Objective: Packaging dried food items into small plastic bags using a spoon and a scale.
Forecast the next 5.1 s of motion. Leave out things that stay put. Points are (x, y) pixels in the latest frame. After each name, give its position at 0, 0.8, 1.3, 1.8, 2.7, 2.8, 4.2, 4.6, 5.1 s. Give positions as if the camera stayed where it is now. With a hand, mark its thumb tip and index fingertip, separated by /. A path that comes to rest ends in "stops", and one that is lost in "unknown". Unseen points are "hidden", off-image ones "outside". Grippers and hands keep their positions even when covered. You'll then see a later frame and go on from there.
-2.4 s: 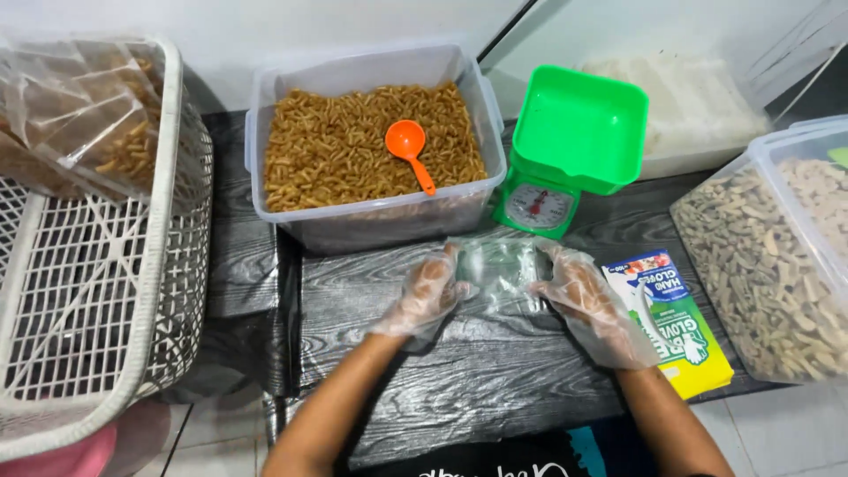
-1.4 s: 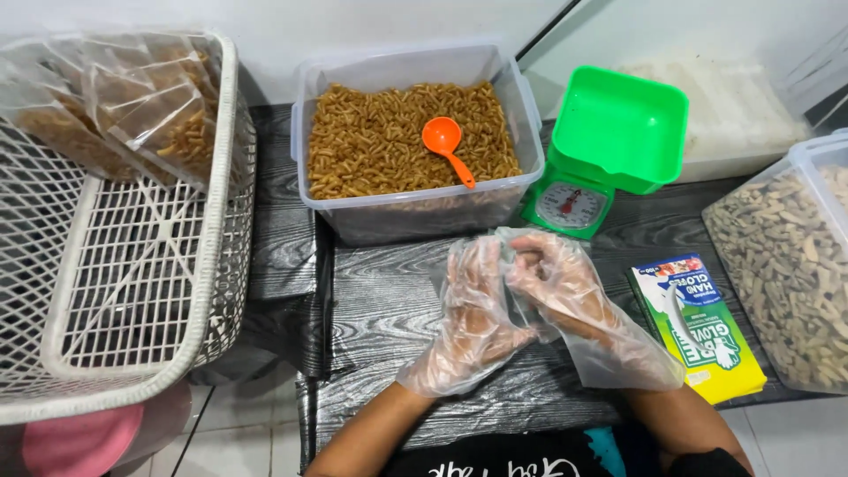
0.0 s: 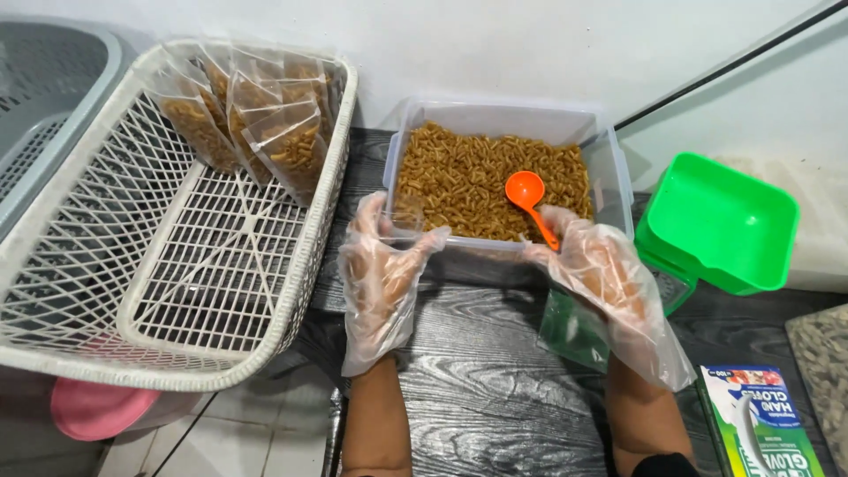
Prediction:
orange plastic ladle: (534, 211) (482, 169) (472, 201) (512, 196) (501, 197) (517, 182) (473, 210) (463, 215) (500, 206)
small clear plastic bag: (404, 241) (389, 251) (402, 249) (425, 249) (419, 248) (415, 247) (401, 247) stops
left hand: (450, 235)/(390, 196) (418, 246)/(383, 211) (438, 243)/(396, 209) (461, 243)/(416, 213) (459, 245)/(418, 212) (453, 246)/(414, 213) (438, 241)/(400, 213) (440, 237)/(404, 210) (438, 244)/(401, 213)
right hand: (527, 255)/(541, 216) (476, 167)/(483, 176) (475, 196)/(465, 196) (534, 176)/(520, 171) (515, 220)/(501, 189) (524, 193)/(515, 169) (490, 216)/(480, 199) (482, 239)/(467, 215) (499, 191)/(505, 192)

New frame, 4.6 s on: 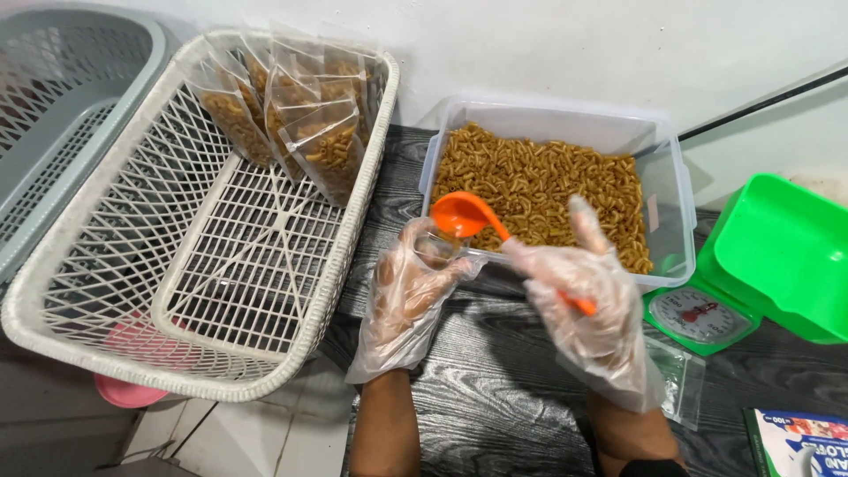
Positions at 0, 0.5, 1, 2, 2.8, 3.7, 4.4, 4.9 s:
orange plastic ladle: (506, 237) (547, 226) (526, 224) (550, 195) (515, 226) (581, 200) (510, 225) (528, 218)
left hand: (480, 261)/(442, 226) (478, 268)/(438, 230) (475, 268)/(438, 229) (447, 256)/(436, 228) (476, 264)/(436, 229) (437, 260)/(433, 228) (476, 265)/(440, 231) (476, 264)/(436, 226)
right hand: (532, 278)/(518, 250) (552, 220)/(557, 219) (547, 212)/(546, 201) (548, 214)/(540, 185) (533, 214)/(529, 206) (576, 223)/(570, 194) (517, 222)/(517, 207) (556, 225)/(553, 216)

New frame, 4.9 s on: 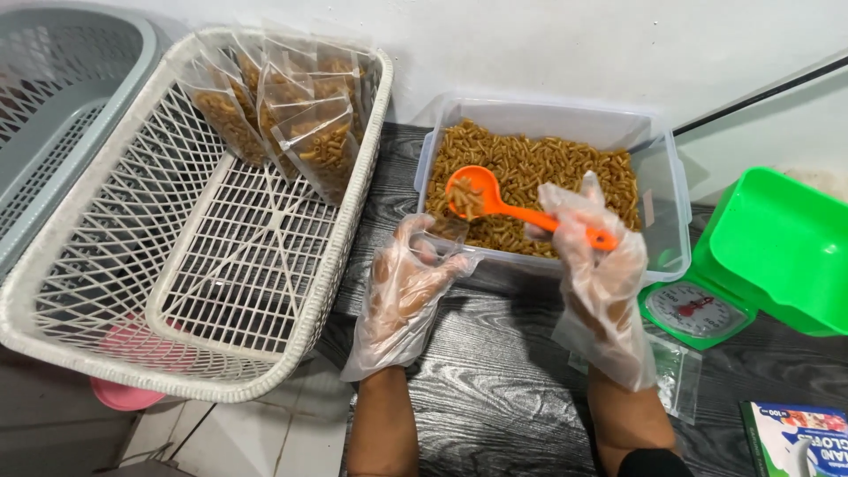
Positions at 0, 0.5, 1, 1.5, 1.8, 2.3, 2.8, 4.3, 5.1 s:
orange plastic ladle: (523, 213) (495, 228) (583, 206) (512, 219) (518, 212) (485, 237) (558, 184) (487, 232) (516, 216)
left hand: (472, 261)/(431, 223) (462, 255)/(433, 215) (424, 252)/(430, 222) (469, 260)/(432, 224) (467, 261)/(431, 225) (473, 258)/(432, 224) (470, 264)/(434, 226) (472, 257)/(434, 220) (475, 266)/(437, 224)
right hand: (551, 220)/(549, 212) (536, 272)/(524, 251) (581, 195)/(580, 177) (528, 210)/(521, 202) (541, 204)/(533, 189) (520, 275)/(506, 248) (557, 199)/(555, 177) (520, 281)/(505, 243) (524, 218)/(521, 195)

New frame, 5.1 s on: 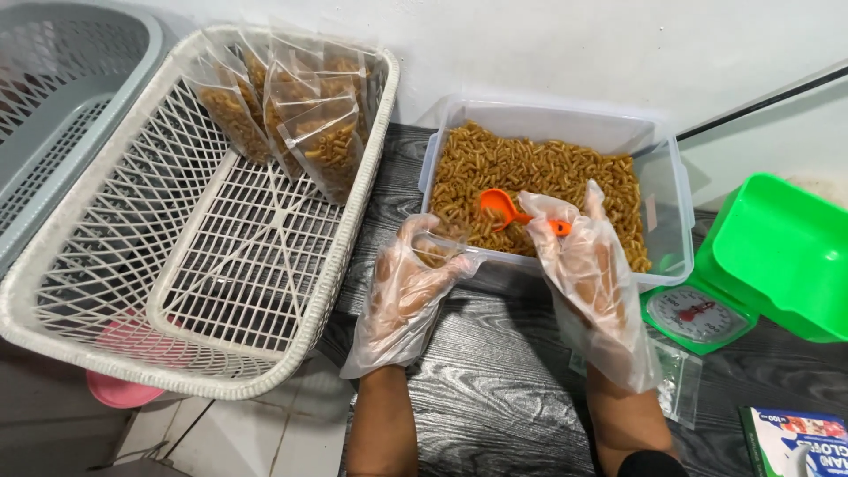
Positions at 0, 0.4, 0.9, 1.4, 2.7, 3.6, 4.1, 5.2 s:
orange plastic ladle: (521, 217) (531, 214) (492, 232) (564, 186) (540, 218) (500, 232) (550, 227) (556, 217)
small clear plastic bag: (433, 262) (435, 261) (431, 259) (432, 261) (432, 263) (432, 262) (441, 265) (450, 267)
left hand: (479, 266)/(442, 224) (477, 262)/(440, 223) (476, 259)/(438, 222) (474, 262)/(437, 220) (473, 260)/(436, 220) (472, 265)/(431, 221) (479, 286)/(458, 225) (481, 280)/(448, 221)
right hand: (529, 219)/(526, 197) (551, 205)/(548, 191) (521, 274)/(508, 241) (563, 204)/(559, 174) (550, 209)/(546, 203) (544, 261)/(531, 239) (608, 295)/(591, 264) (586, 198)/(586, 201)

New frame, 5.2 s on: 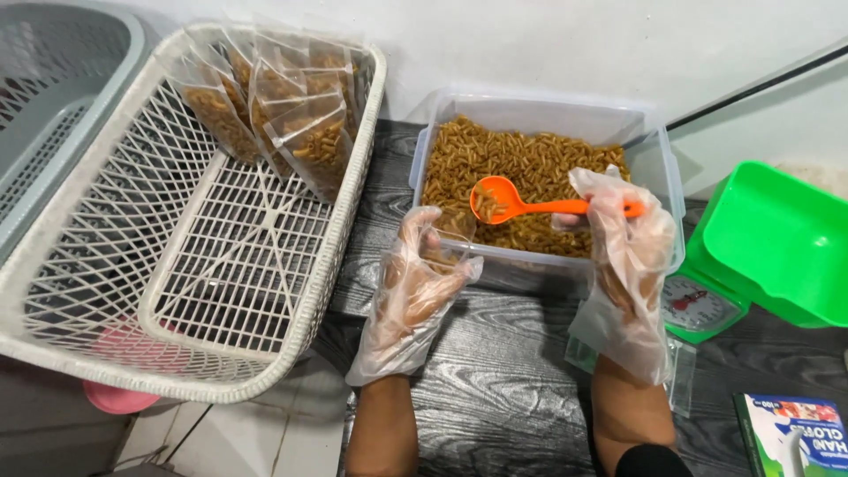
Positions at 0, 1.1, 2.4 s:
orange plastic ladle: (546, 207) (563, 205) (526, 188)
small clear plastic bag: (441, 260) (464, 299) (436, 269)
left hand: (473, 272)/(438, 214) (482, 309)/(474, 220) (480, 248)/(417, 209)
right hand: (576, 187)/(576, 189) (586, 213)/(582, 206) (524, 195)/(519, 177)

